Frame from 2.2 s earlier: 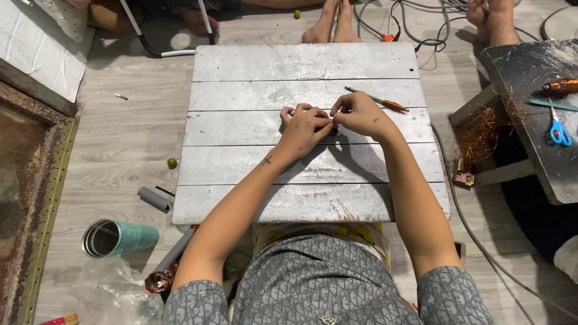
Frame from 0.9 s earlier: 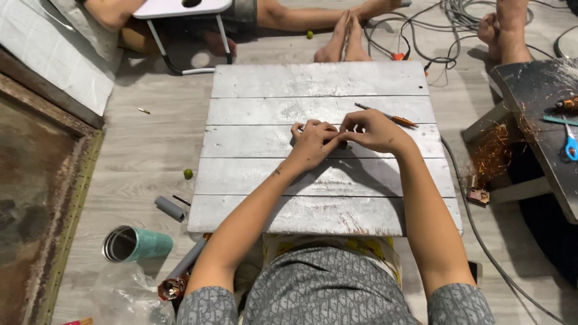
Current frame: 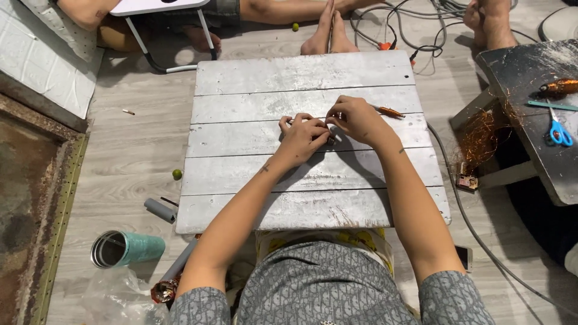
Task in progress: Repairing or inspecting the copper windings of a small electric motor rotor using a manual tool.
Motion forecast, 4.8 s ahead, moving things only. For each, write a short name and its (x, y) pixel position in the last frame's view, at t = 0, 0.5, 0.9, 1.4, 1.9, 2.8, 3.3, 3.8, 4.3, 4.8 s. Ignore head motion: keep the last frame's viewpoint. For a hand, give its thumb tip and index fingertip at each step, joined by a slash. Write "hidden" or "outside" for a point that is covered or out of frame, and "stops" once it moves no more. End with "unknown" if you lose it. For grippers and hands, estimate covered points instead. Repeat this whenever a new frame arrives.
left hand: (329, 135)/(329, 138) (329, 135)/(328, 139) (328, 134)/(330, 134) (323, 134)/(329, 123) (322, 136)/(325, 133) stops
right hand: (331, 120)/(331, 119) (332, 137)/(335, 141) (348, 129)/(349, 132) (344, 129)/(347, 126) (344, 119)/(350, 112) (339, 125)/(336, 118) (339, 134)/(335, 126) (338, 119)/(335, 122) (338, 117)/(332, 123) (335, 127)/(337, 127)

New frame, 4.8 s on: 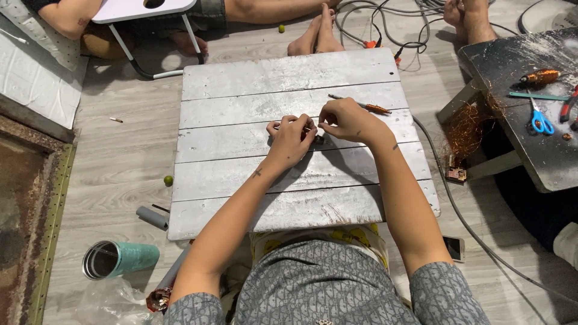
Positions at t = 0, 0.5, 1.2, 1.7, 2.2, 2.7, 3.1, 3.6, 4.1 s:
left hand: (315, 131)/(312, 130) (314, 133)/(315, 130) (315, 133)/(316, 130) (315, 133)/(316, 131) (315, 135)/(317, 133) (317, 135)/(317, 134) (316, 137)/(317, 134) (316, 138)/(316, 135) (315, 139)/(313, 119)
right hand: (324, 125)/(326, 125) (322, 131)/(325, 131) (324, 129)/(323, 130) (325, 132)/(325, 132) (325, 132)/(325, 130) (333, 123)/(326, 122) (331, 115)/(327, 115) (334, 105)/(330, 104) (326, 95)/(322, 95)

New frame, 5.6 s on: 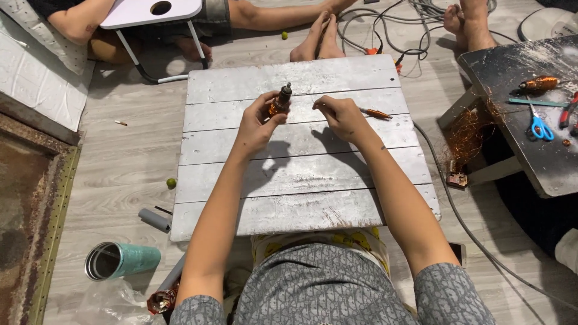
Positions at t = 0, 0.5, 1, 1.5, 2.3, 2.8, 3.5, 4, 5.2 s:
copper-wound motor rotor with shaft: (278, 107) (266, 103) (287, 122) (307, 135) (305, 135) (296, 130) (308, 141) (302, 135) (283, 109)
left hand: (288, 115)/(283, 91) (269, 101)/(269, 92) (295, 131)/(293, 106) (304, 143)/(314, 110) (306, 144)/(312, 126) (308, 137)/(295, 112) (305, 151)/(314, 135) (312, 150)/(303, 126) (295, 115)/(277, 102)
right hand: (321, 105)/(317, 107) (308, 126)/(306, 127) (306, 132)/(306, 135) (314, 125)/(318, 125) (314, 123)/(313, 122) (305, 131)/(310, 131) (315, 125)/(315, 128) (308, 120)/(306, 120) (293, 129)/(285, 117)

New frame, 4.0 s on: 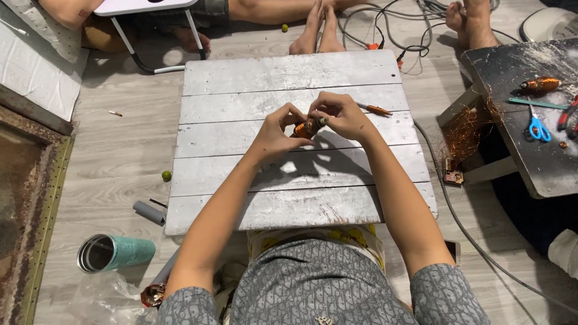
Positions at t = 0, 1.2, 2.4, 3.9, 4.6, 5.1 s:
copper-wound motor rotor with shaft: (304, 130) (286, 102) (284, 103) (269, 109) (300, 124) (308, 135)
left hand: (314, 145)/(306, 120) (297, 109)/(280, 95) (294, 107)/(296, 101) (277, 104)/(281, 105) (307, 120)/(296, 117) (312, 144)/(303, 136)
right hand: (310, 114)/(309, 115) (295, 124)/(287, 111) (292, 122)/(286, 129) (283, 135)/(298, 152) (303, 107)/(311, 111) (312, 109)/(329, 131)

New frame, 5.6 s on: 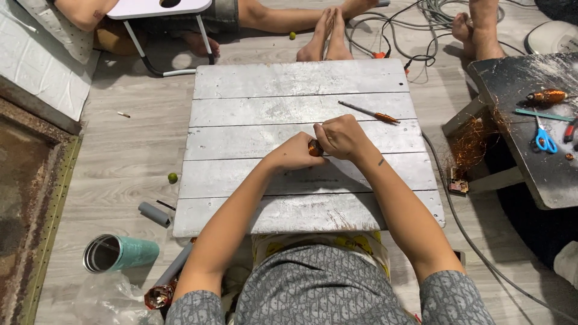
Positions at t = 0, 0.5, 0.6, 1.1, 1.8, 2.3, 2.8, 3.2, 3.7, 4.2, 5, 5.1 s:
copper-wound motor rotor with shaft: (315, 148) (318, 152) (318, 149) (303, 128) (284, 118) (288, 117) (290, 117) (296, 117) (294, 117) (301, 123) (304, 122) (305, 121)
left hand: (326, 160)/(311, 163) (331, 170)/(321, 171) (329, 165)/(319, 169) (322, 132)/(314, 142) (304, 118)/(305, 110) (304, 109)/(305, 116) (288, 113)/(297, 106) (297, 117)/(306, 108) (292, 116)/(303, 111) (303, 123)/(312, 124) (314, 123)/(315, 123) (316, 124)/(316, 123)
right hand: (317, 125)/(336, 143) (319, 130)/(337, 146) (319, 127)/(334, 143) (313, 120)/(315, 116) (313, 113)/(312, 117) (309, 118)/(307, 123) (311, 108)/(311, 110) (324, 100)/(319, 104) (310, 116)/(307, 106) (313, 119)/(313, 118) stops

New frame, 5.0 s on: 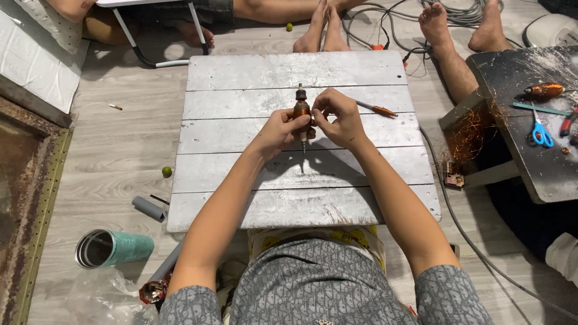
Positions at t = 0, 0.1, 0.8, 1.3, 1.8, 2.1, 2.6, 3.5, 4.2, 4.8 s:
copper-wound motor rotor with shaft: (302, 116) (303, 115) (302, 119) (305, 118) (294, 110) (293, 109) (298, 120) (305, 118) (326, 108) (327, 110)
left hand: (312, 117)/(313, 117) (314, 118)/(314, 117) (312, 135)/(306, 123) (315, 132)/(314, 118) (307, 119)/(307, 108) (303, 116)/(305, 107) (306, 134)/(314, 118) (317, 136)/(317, 111) (312, 118)/(305, 97) (308, 115)/(308, 100)
right hand: (315, 109)/(315, 109) (314, 111)/(314, 111) (312, 122)/(308, 120) (342, 85)/(341, 82) (309, 103)/(307, 120) (320, 106)/(292, 100) (308, 117)/(292, 122) (310, 121)/(303, 120) (323, 103)/(316, 100) (324, 104)/(318, 100)

